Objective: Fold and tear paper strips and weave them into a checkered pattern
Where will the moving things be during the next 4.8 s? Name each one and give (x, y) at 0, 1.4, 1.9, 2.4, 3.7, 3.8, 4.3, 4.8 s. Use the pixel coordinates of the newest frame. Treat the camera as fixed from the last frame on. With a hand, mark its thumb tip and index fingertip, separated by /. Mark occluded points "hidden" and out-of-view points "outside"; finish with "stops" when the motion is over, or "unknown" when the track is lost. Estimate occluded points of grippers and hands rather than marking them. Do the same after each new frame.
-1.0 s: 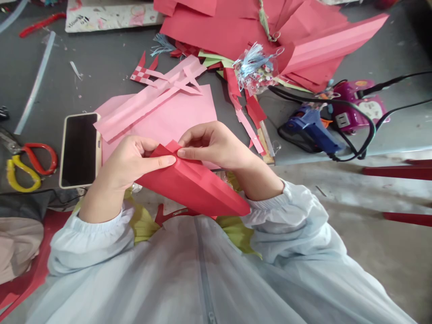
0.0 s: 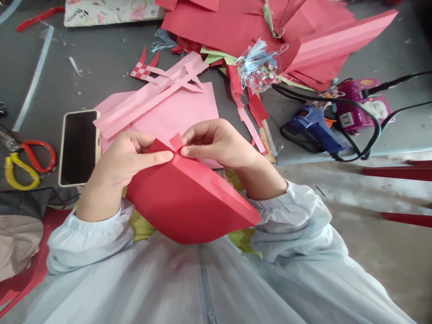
red paper sheet: (187, 198) (185, 200) (185, 200) (181, 194) (183, 177) (184, 180) (174, 174) (189, 108)
left hand: (173, 156)/(168, 158) (174, 158)/(166, 159) (172, 157)/(163, 156) (169, 157)/(161, 155) (167, 154)/(158, 149) (168, 153)/(158, 149) (150, 127)/(146, 128) (71, 112)/(66, 115)
right hand: (176, 158)/(179, 151) (177, 161)/(181, 155) (180, 160)/(183, 154) (181, 157)/(185, 154) (184, 158)/(188, 152) (185, 158)/(188, 152) (181, 152)/(192, 155) (253, 62)/(231, 77)

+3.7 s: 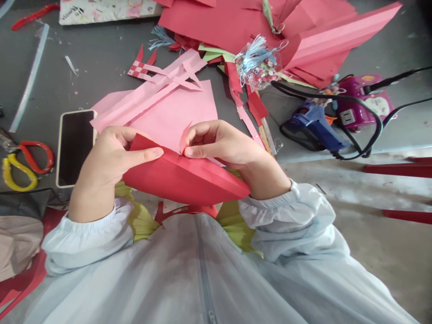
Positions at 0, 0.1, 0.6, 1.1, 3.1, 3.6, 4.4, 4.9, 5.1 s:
red paper sheet: (181, 177) (182, 180) (172, 174) (186, 107) (182, 148) (183, 148) (180, 134) (182, 129) (181, 127)
narrow red paper strip: hidden hidden hidden hidden (181, 93) (167, 92) (161, 90) (166, 82) (170, 83)
left hand: (165, 154)/(155, 149) (165, 153)/(155, 149) (147, 126)/(143, 128) (64, 112)/(59, 115) (164, 141)/(166, 162) (167, 139)/(175, 155) (171, 137)/(172, 155) (170, 137)/(168, 155) (168, 136)/(170, 151)
right hand: (181, 157)/(185, 151) (182, 158)/(186, 152) (178, 152)/(190, 154) (250, 58)/(229, 74) (171, 136)/(175, 141) (166, 146)/(178, 144) (167, 150)/(179, 147) (168, 143)/(176, 139) (170, 139)/(175, 139)

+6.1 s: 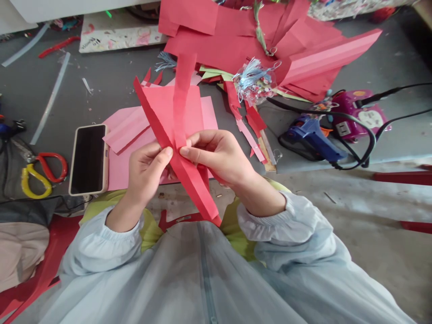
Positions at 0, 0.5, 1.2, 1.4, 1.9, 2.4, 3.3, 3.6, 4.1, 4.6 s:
red paper sheet: (175, 131) (175, 128) (178, 121) (180, 121) (172, 117) (162, 112) (156, 103) (152, 104) (149, 101) (152, 98)
narrow red paper strip: (180, 101) (171, 119) (173, 113) (171, 113) (173, 108) (171, 112) (168, 107) (170, 111) (168, 111) (170, 107)
left hand: (173, 148)/(179, 161) (170, 147)/(175, 160) (174, 151)/(172, 169) (175, 155)/(174, 168) (173, 150)/(172, 166) (169, 148)/(169, 166) (175, 152)/(178, 165) (173, 152)/(175, 164) stops

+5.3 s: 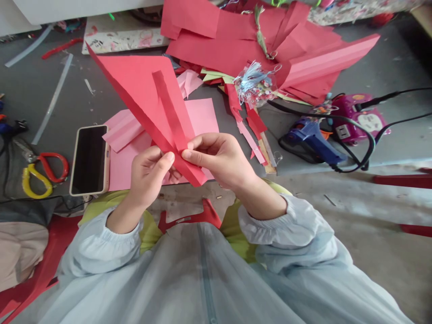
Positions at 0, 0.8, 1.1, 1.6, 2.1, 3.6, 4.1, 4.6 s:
red paper sheet: (147, 97) (151, 92) (149, 91) (142, 87) (143, 86) (135, 81) (142, 76) (135, 82)
narrow red paper strip: (169, 110) (172, 107) (170, 106) (170, 105) (170, 104) (170, 102) (179, 114) (180, 110)
right hand: (179, 161)/(185, 155) (179, 155)/(185, 151) (175, 158)/(182, 152) (180, 153)/(184, 151) (177, 155)/(183, 154) (178, 161)/(185, 154) (180, 152)/(184, 155) (181, 149)/(185, 152)

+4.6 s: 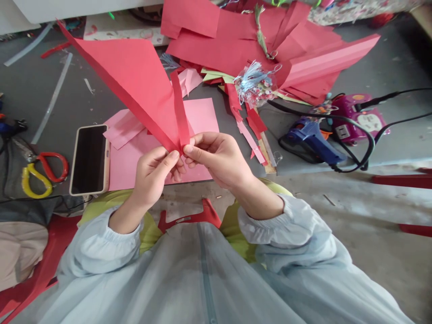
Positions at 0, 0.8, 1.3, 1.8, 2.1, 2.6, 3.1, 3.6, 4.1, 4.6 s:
red paper sheet: (135, 81) (128, 88) (116, 85) (135, 84) (155, 78) (153, 97) (96, 99) (167, 128) stops
narrow red paper strip: (180, 110) (198, 110) (205, 121) (204, 118) (195, 106) stops
left hand: (178, 150)/(181, 164) (150, 140)/(153, 154) (145, 143)/(144, 158) (164, 151)/(162, 165) (185, 164)/(177, 178) (179, 160)/(177, 167) (101, 148)/(120, 149) (168, 181)/(167, 197) (184, 197)/(183, 174) (181, 194)/(173, 171)
right hand: (181, 148)/(185, 152) (207, 136)/(215, 145) (226, 152)/(237, 167) (216, 143)/(213, 151) (191, 136)/(189, 139) (170, 151)/(177, 150) (173, 161)/(178, 160) (207, 152)/(208, 154) (205, 156)/(209, 159) (186, 162)/(198, 163)

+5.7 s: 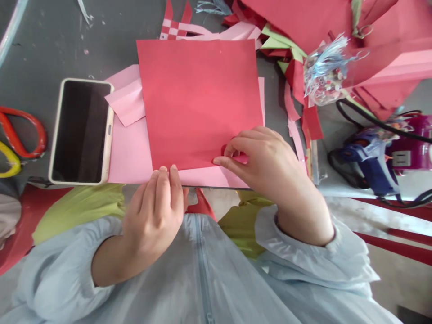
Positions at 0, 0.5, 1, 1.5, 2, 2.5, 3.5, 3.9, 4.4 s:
left hand: (185, 192)/(187, 165) (180, 191)/(196, 168) (193, 190)/(196, 168) (189, 186)/(198, 169) (192, 184)/(216, 164) (208, 185)/(228, 161) unknown
right hand: (215, 159)/(226, 163) (214, 159)/(226, 163) (215, 158)/(226, 161) (228, 160)/(238, 166) (239, 159)/(249, 163) (257, 158)/(264, 165) (297, 188)/(261, 163) (283, 188)/(264, 165) (263, 186)/(251, 169)

